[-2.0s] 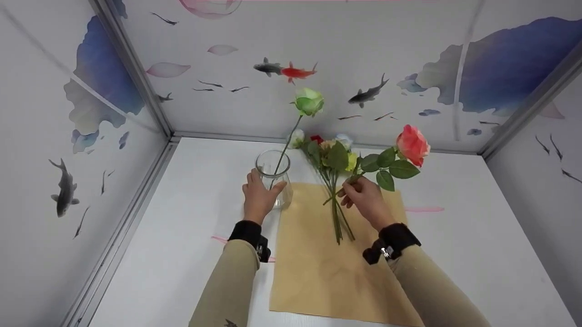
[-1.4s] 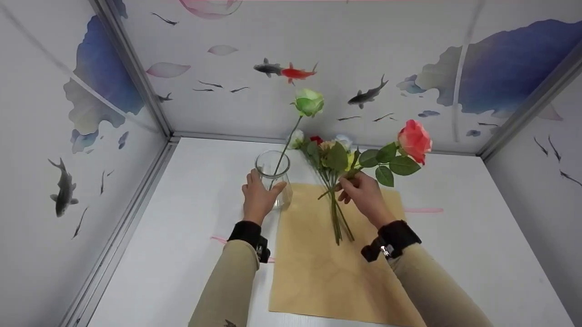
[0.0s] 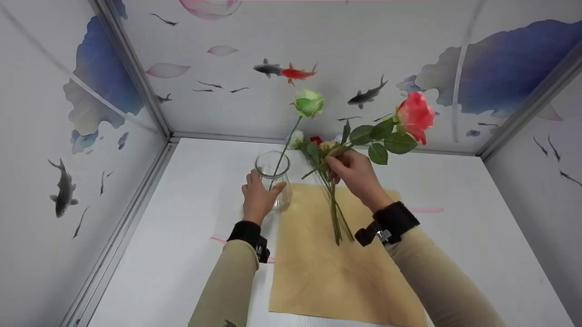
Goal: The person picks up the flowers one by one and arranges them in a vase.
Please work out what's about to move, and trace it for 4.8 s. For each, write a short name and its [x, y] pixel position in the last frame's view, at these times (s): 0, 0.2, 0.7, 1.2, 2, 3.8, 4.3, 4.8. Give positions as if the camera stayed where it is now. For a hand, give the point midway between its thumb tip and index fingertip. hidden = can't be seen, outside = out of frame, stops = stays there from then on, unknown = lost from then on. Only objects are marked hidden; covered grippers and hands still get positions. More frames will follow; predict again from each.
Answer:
coral-pink rose: [386, 131] [380, 126] [371, 122] [358, 122] [339, 129] [327, 141] [330, 150] [334, 142]
right hand: [330, 161] [326, 157] [318, 154] [309, 153] [300, 158] [296, 171] [295, 167] [304, 156]

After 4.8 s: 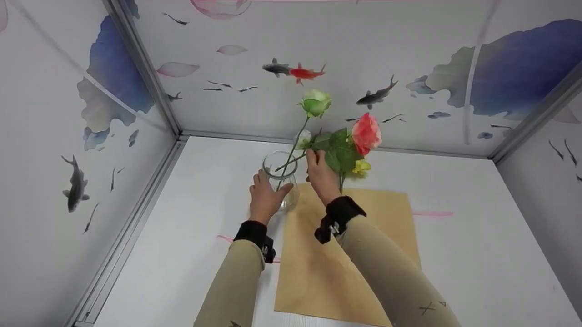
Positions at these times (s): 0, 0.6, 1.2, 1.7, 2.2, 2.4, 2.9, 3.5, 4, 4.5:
coral-pink rose: [342, 143] [328, 141] [312, 145] [301, 145] stops
right hand: [312, 156] [304, 162] [300, 164] [303, 163] [321, 173] [331, 177] [346, 187] [351, 199] [352, 217] [352, 218]

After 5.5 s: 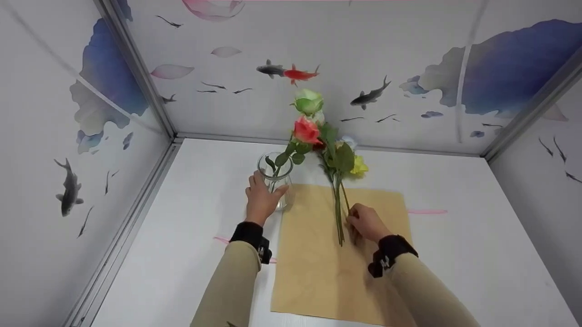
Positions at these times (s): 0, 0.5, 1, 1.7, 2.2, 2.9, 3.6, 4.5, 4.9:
long-stemmed white rose: [335, 163] [358, 151] [383, 142] [395, 141] [392, 151] [399, 147] [400, 139] [350, 107] [326, 114]
right hand: [352, 219] [355, 215] [357, 210] [364, 199] [372, 188] [374, 175] [372, 160] [339, 136] [323, 138]

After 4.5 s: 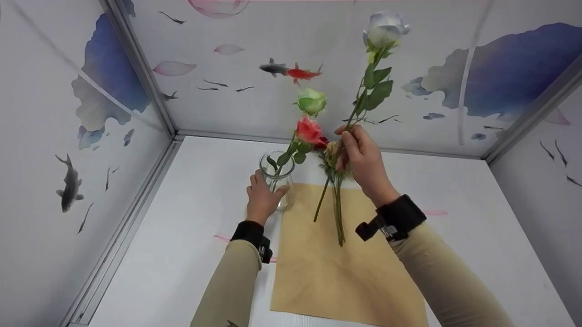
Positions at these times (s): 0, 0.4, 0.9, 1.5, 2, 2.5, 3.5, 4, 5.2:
long-stemmed white rose: [356, 107] [332, 114] [299, 111] [268, 90] [257, 76] [292, 69] [295, 100] [282, 126] [238, 133]
right hand: [342, 136] [326, 137] [303, 138] [277, 116] [267, 107] [282, 100] [289, 134] [284, 153] [286, 157]

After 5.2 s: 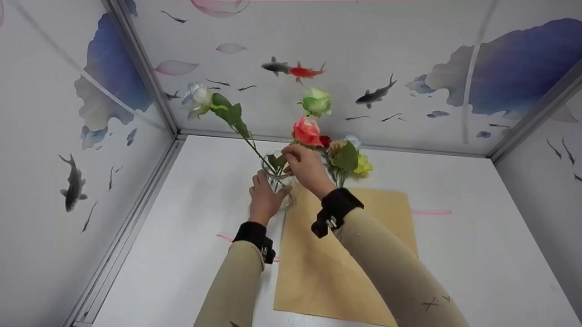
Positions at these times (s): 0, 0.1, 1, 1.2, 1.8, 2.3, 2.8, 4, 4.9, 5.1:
golden sunflower: [343, 174] [343, 174] [343, 174] [343, 174] [343, 174] [343, 174] [346, 175] [351, 175] [356, 173] [357, 167]
right hand: [289, 156] [292, 157] [349, 187] [351, 196] [347, 218] [348, 220] [349, 220] [354, 218] [356, 213] [355, 210]

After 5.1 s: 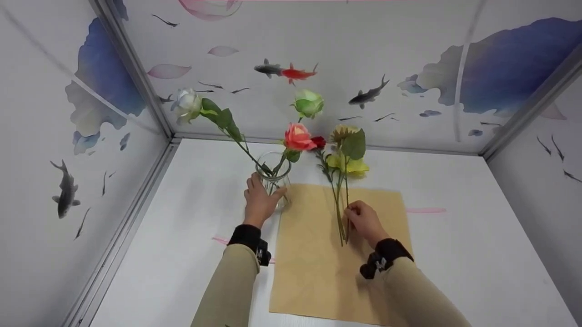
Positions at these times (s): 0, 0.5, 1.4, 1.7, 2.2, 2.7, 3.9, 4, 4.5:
golden sunflower: [346, 169] [350, 161] [361, 143] [354, 129] [338, 109] [321, 91] [277, 104] [280, 103] [277, 96]
right hand: [350, 210] [348, 205] [331, 187] [327, 181] [316, 171] [305, 158] [289, 156] [288, 155] [285, 145]

